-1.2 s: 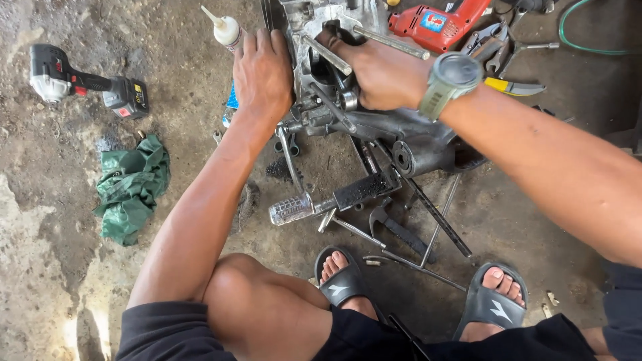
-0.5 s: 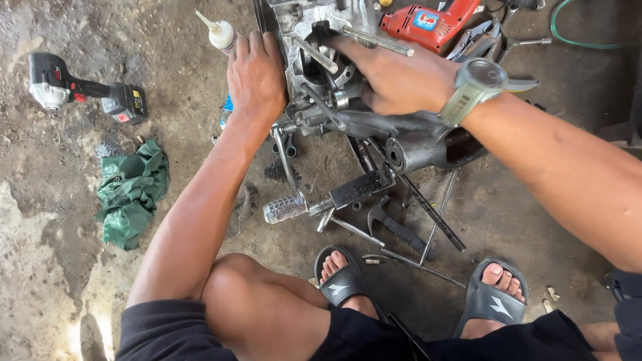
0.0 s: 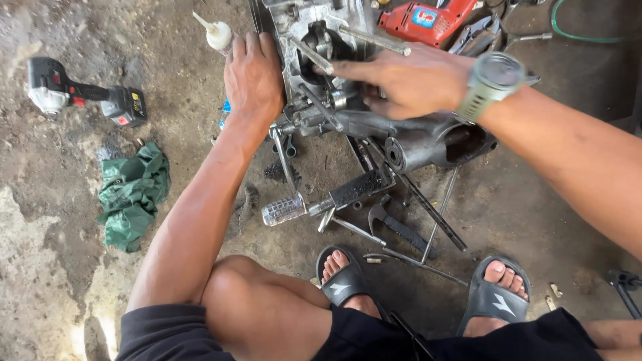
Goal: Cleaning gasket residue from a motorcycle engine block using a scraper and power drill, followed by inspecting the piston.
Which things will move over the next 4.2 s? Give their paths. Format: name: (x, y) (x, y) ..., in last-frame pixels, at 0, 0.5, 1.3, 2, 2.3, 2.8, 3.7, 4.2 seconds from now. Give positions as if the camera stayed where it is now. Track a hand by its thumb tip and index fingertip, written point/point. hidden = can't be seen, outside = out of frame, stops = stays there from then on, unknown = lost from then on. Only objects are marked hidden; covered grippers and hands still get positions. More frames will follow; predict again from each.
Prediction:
left hand: (260, 61)/(265, 50) (258, 55)/(263, 57) (248, 79)/(248, 67) (246, 68)/(255, 49) (249, 42)/(254, 64) (246, 76)/(251, 67) (247, 83)/(251, 75) (243, 84)/(252, 77)
right hand: (370, 90)/(330, 59) (373, 85)/(339, 50) (442, 88)/(424, 64) (444, 80)/(428, 73) (444, 82)/(428, 74) (445, 81)/(428, 71) (447, 85)/(432, 74) (388, 123)/(349, 101)

